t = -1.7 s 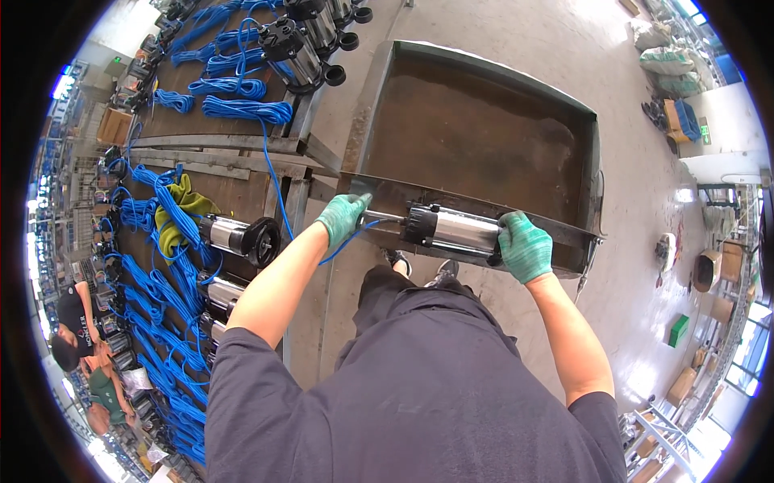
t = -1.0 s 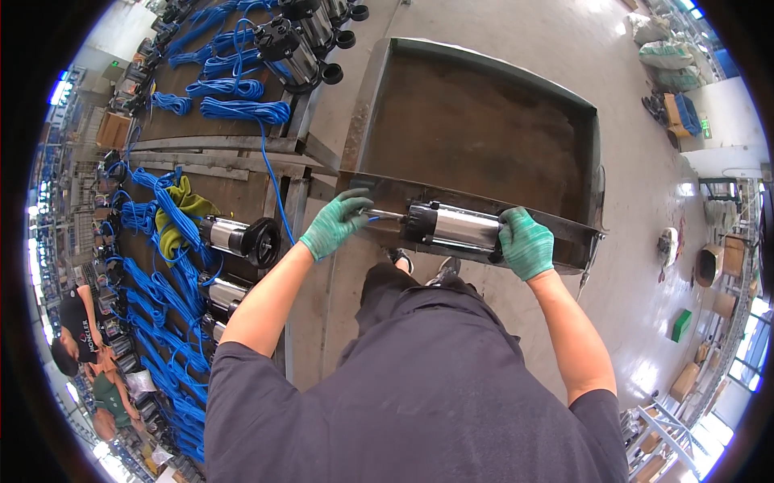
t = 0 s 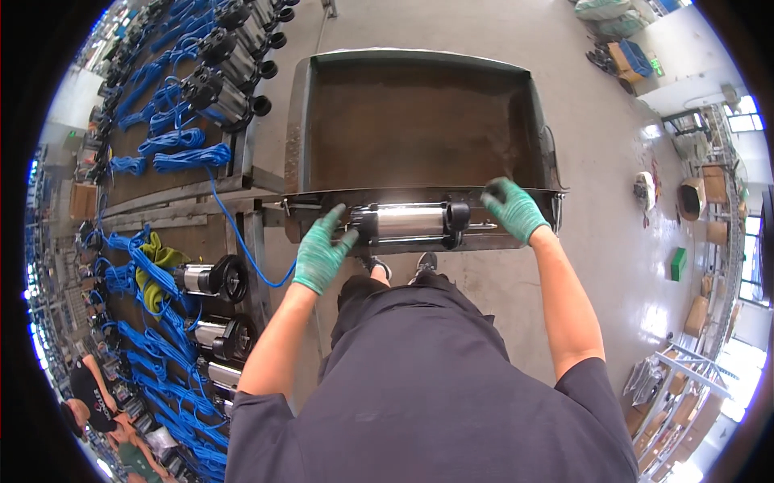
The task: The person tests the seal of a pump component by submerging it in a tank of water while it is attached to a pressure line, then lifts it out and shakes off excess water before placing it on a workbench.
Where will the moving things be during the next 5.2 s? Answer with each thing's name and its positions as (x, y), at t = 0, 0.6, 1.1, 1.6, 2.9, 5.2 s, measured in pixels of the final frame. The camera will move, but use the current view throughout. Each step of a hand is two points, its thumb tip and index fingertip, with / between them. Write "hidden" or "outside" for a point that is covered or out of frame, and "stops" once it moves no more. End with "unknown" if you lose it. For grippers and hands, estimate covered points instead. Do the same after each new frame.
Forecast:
steel and black submersible pump: (408, 222) (410, 222) (412, 222) (409, 221) (406, 220) (473, 218)
metal T-handle wrench: (558, 215) (478, 227) (483, 223) (480, 222) (474, 226) (558, 221)
left hand: (350, 234)/(340, 211) (375, 244)/(353, 216) (376, 243)/(357, 215) (377, 242)/(358, 217) (370, 244)/(352, 217) (431, 209)/(425, 200)
right hand: (482, 199)/(487, 192) (476, 219)/(478, 234) (481, 223)/(488, 234) (491, 220)/(480, 213) (480, 233)/(475, 225) (482, 230)/(479, 219)

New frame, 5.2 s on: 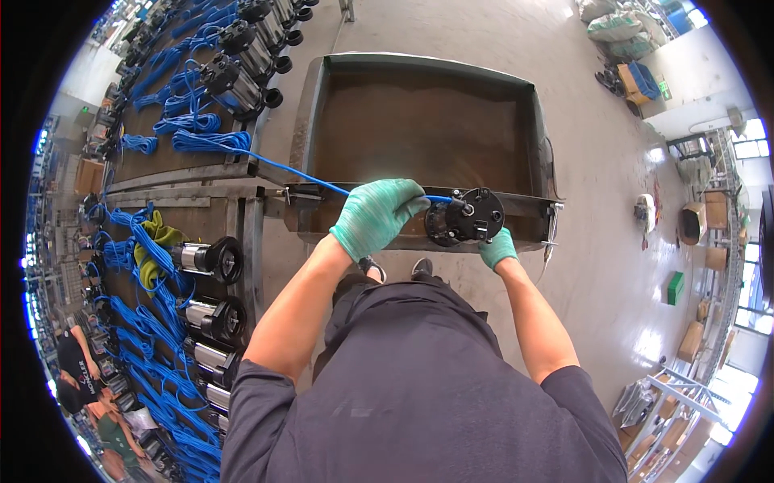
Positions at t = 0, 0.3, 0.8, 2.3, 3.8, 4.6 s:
steel and black submersible pump: (466, 219) (410, 217) (384, 218) (192, 207) (201, 215) (201, 215)
coiled blue power cable: (212, 141) (212, 141) (212, 141) (63, 352) (150, 198) (150, 198)
metal water tank cart: (423, 145) (423, 145) (423, 145) (423, 145) (415, 148) (425, 123)
left hand: (422, 203)/(417, 194) (309, 207)/(308, 212) (256, 167)/(242, 168) (78, 370)/(68, 368) (339, 156)/(329, 173) (324, 115)/(311, 130)
right hand: (476, 234)/(474, 223) (470, 221)/(471, 202) (428, 216)/(427, 202) (210, 198)/(221, 197) (506, 167)/(505, 175) (496, 130)/(497, 145)

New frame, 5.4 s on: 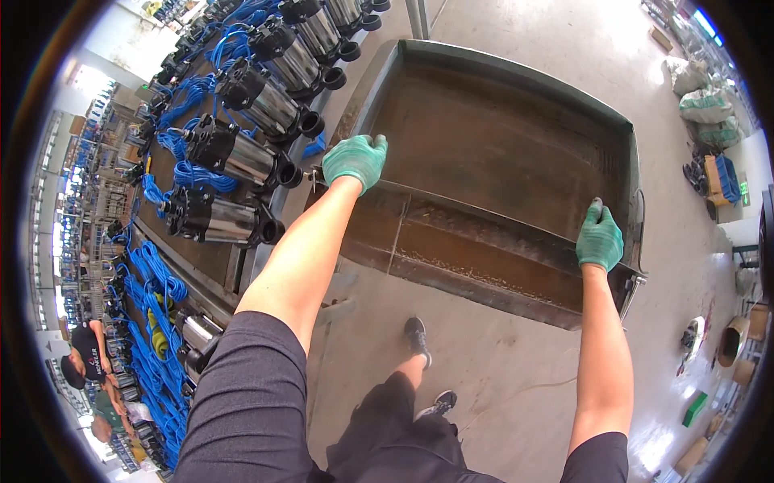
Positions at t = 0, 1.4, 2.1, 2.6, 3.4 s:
metal water tank cart: (484, 179) (550, 86) (144, 204) stops
left hand: (380, 136)/(367, 152) (406, 93)/(408, 96) (319, 183)/(376, 144) (231, 241)/(265, 213) (187, 303)/(221, 252)
right hand: (597, 199)/(594, 216) (591, 160)/(592, 172) (431, 157)/(455, 184) (297, 216)/(318, 191) (206, 218)/(227, 215)

